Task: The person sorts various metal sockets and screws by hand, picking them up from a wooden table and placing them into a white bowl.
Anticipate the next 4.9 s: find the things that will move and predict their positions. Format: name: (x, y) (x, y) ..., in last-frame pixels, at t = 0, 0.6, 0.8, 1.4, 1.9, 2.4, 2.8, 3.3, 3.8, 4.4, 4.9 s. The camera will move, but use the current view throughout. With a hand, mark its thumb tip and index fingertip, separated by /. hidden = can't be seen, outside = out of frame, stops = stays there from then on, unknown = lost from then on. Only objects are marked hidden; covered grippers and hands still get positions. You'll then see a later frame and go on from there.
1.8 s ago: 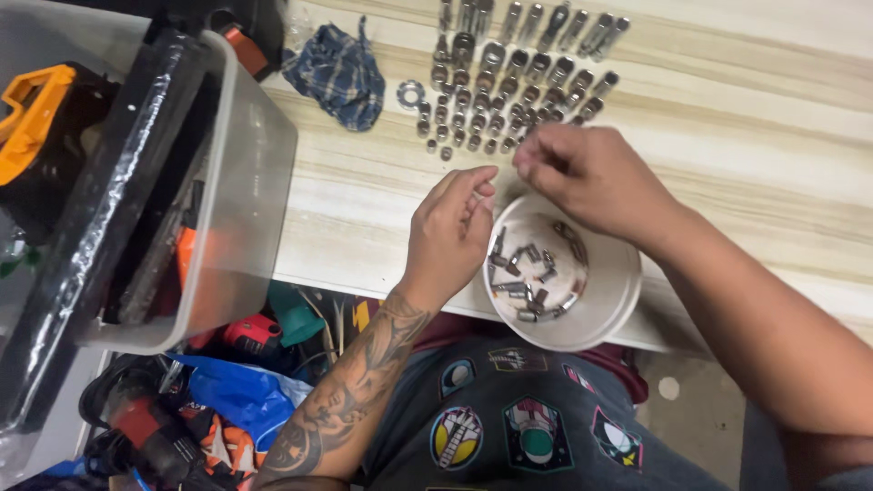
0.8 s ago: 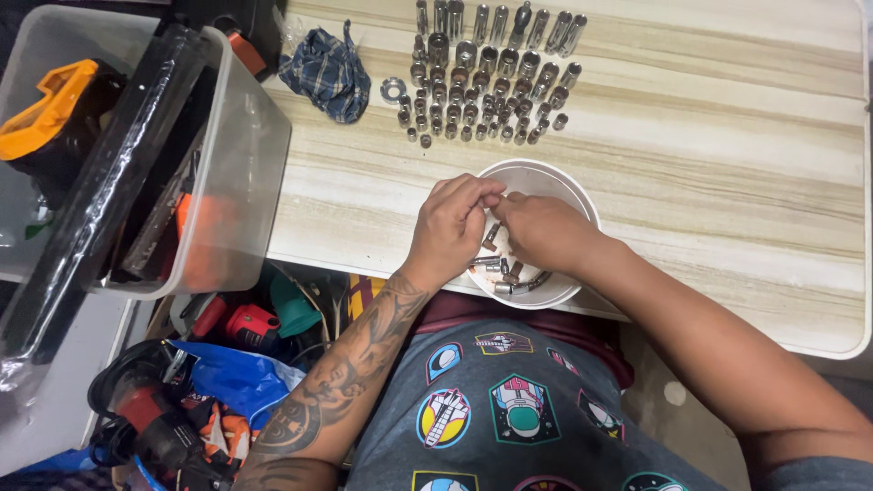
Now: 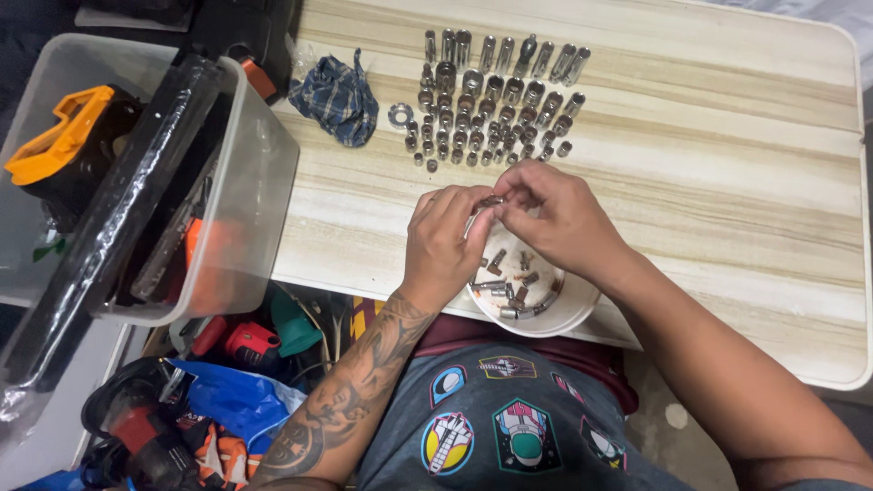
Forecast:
small chrome socket: (491, 202) (469, 178) (461, 176) (449, 162) stops
slim bit socket: hidden hidden hidden hidden hidden hidden hidden hidden hidden (480, 172) (421, 28)
left hand: (490, 211)/(489, 195) (474, 189)/(465, 176) (462, 188)/(456, 177) (448, 171)/(443, 161) (450, 170)/(446, 156) (479, 222)/(492, 208) (490, 249)/(507, 238) (489, 241)/(507, 228) (485, 235)/(498, 218) (476, 184)/(479, 158) (410, 61)/(414, 22)
right hand: (501, 212)/(502, 197) (484, 180)/(477, 168) (481, 174)/(470, 167) (468, 174)/(462, 171) (471, 164)/(456, 154) (515, 223)/(512, 214) (517, 294)/(508, 285) (487, 300)/(496, 294) (498, 278)/(499, 267) (487, 169)/(494, 154) (430, 29)/(426, 15)

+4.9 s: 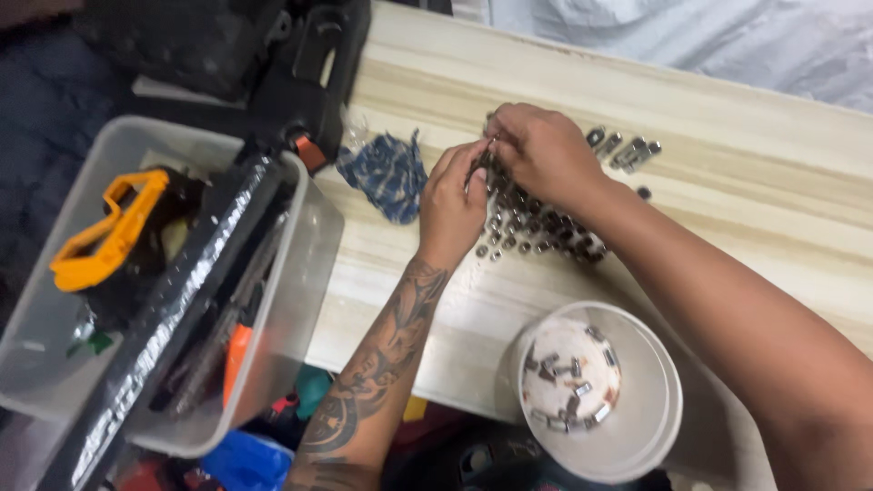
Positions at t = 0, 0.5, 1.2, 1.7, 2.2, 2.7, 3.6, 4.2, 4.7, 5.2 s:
slim bit socket: (490, 145) (469, 158) (464, 165) (480, 158) stops
left hand: (477, 171)/(484, 140) (468, 169)/(466, 139) (470, 174)/(461, 146) (491, 210)/(478, 166) (548, 302)/(576, 282) (541, 308)/(568, 290) stops
right hand: (498, 146)/(496, 134) (480, 153)/(476, 143) (470, 154)/(474, 147) (507, 162)/(509, 145) (599, 260)/(595, 249) (564, 358)/(555, 337) (537, 367)/(538, 351) (542, 386)/(555, 371) (542, 394)/(551, 387) (561, 368)/(551, 345)

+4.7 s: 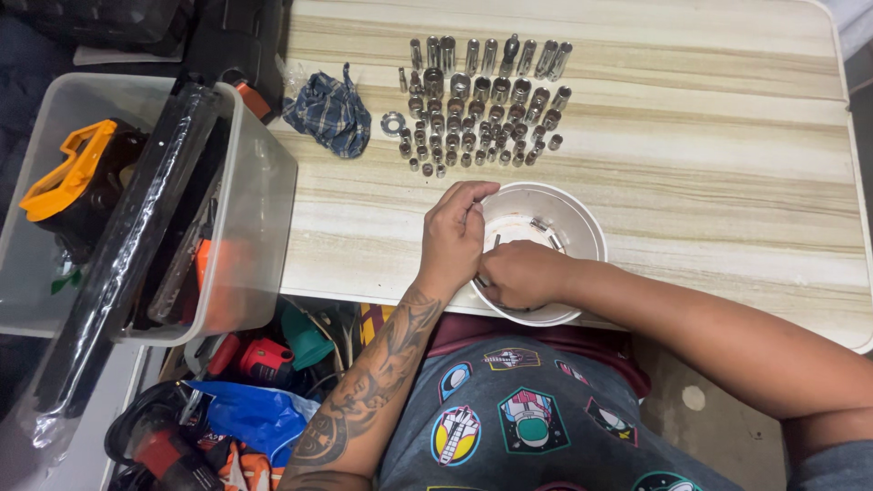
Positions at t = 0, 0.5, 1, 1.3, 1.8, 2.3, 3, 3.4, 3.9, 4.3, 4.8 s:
slim bit socket: hidden hidden (466, 157) (434, 115) (412, 95) (412, 91) (417, 110) stops
left hand: (474, 206)/(493, 187) (472, 203)/(491, 185) (458, 143)/(465, 130) (408, 107)/(413, 98) (390, 99)/(394, 75) (393, 99)/(395, 76) (457, 167)/(461, 145) (491, 241)/(514, 222) (502, 250)/(525, 234) (498, 249)/(522, 235) (505, 220)/(509, 198)
right hand: (489, 296)/(499, 290) (499, 265)/(489, 247) (462, 152)/(472, 141) (435, 94)/(435, 90) (403, 69)/(402, 64) (407, 73)/(402, 67) (479, 134)/(478, 127) (552, 231)/(541, 221) (532, 263)/(516, 255) (534, 266)/(524, 257) (543, 215)/(545, 207)

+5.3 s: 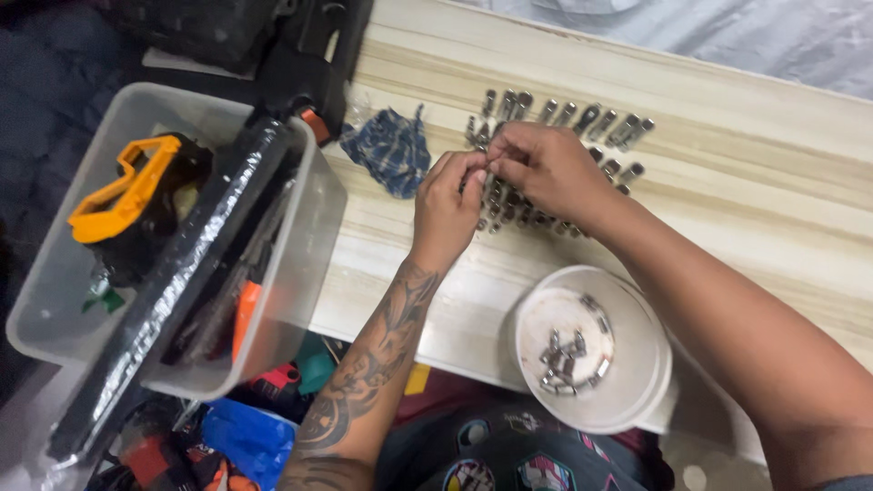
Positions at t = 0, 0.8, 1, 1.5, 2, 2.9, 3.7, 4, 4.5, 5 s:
short bit socket: (487, 169) (456, 155) (457, 154) (455, 159) (459, 144) stops
left hand: (479, 172)/(481, 159) (451, 161)/(452, 131) (453, 163)/(453, 134) (453, 166)/(452, 138) (488, 167)/(493, 145) (543, 299)/(566, 289) (541, 305)/(564, 295) stops
right hand: (496, 166)/(499, 157) (462, 135)/(462, 131) (461, 134)/(460, 131) (460, 136)/(461, 129) (521, 168)/(523, 153) (580, 337)/(583, 339) (567, 372)/(552, 369) (570, 391)/(576, 386) (553, 386)/(569, 386) (543, 368)/(537, 367)

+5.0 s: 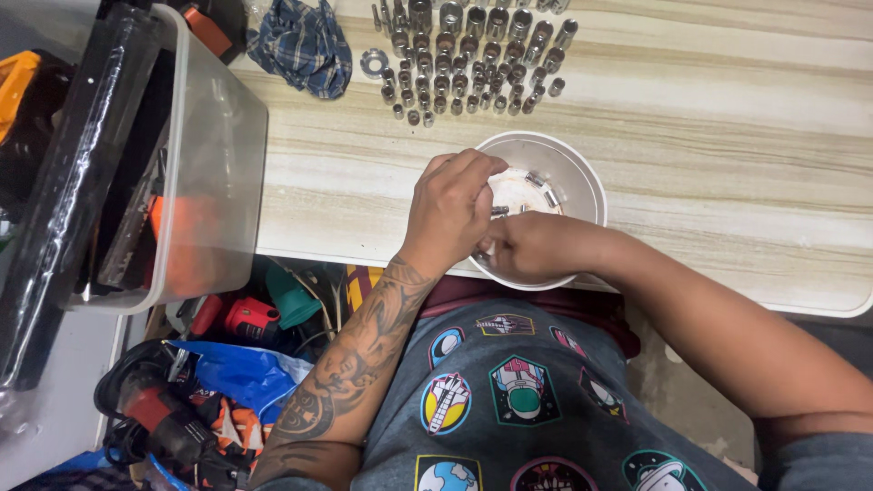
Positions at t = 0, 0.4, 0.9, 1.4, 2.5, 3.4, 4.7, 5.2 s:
small chrome socket: hidden hidden (491, 166) (454, 95) (441, 106) stops
left hand: (479, 187)/(499, 169) (476, 181)/(495, 167) (474, 166)/(482, 145) (443, 125)/(444, 93) (442, 135)/(444, 103) (513, 219)/(526, 203) (473, 134)/(472, 93) (465, 141)/(463, 112)
right hand: (494, 254)/(490, 256) (478, 260)/(485, 255) (503, 179)/(509, 168) (464, 103)/(457, 95) (489, 77)/(477, 74) (536, 212)/(536, 202) (491, 104)/(485, 88) (481, 108)/(473, 107)

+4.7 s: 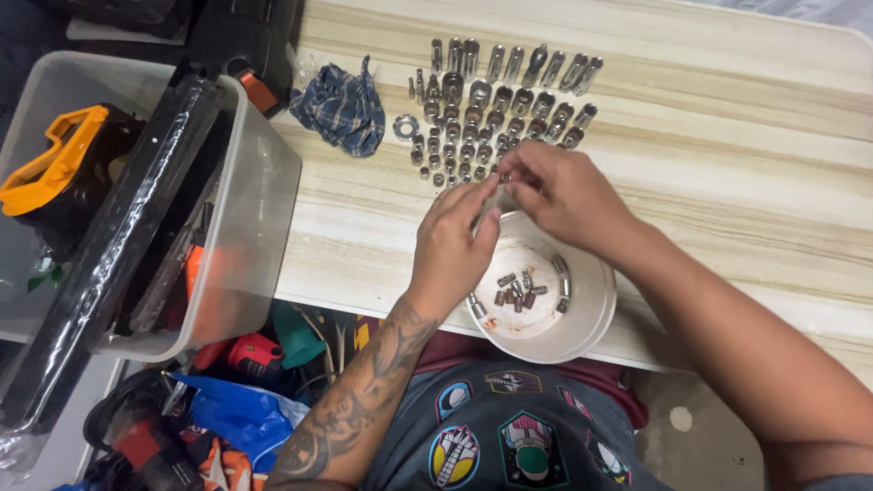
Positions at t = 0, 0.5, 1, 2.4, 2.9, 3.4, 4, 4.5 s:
small metal socket: (501, 179) (487, 182) (487, 185) (478, 183) (478, 183) (478, 183) (478, 183) hidden
small shiny socket: hidden hidden hidden hidden hidden (552, 239) (539, 203) (507, 173)
left hand: (494, 212)/(495, 177) (484, 211)/(484, 184) (481, 214)/(479, 188) (517, 293)/(513, 288) (526, 288)/(522, 292) (530, 265)/(542, 237) (533, 215)/(537, 200) (490, 189)/(504, 170)
right hand: (512, 187)/(507, 172) (501, 184)/(493, 182) (503, 187)/(490, 190) (546, 274)/(549, 273) (544, 279)/(548, 272) (546, 253)/(560, 233) (543, 214)/(541, 196) (515, 178)/(513, 170)

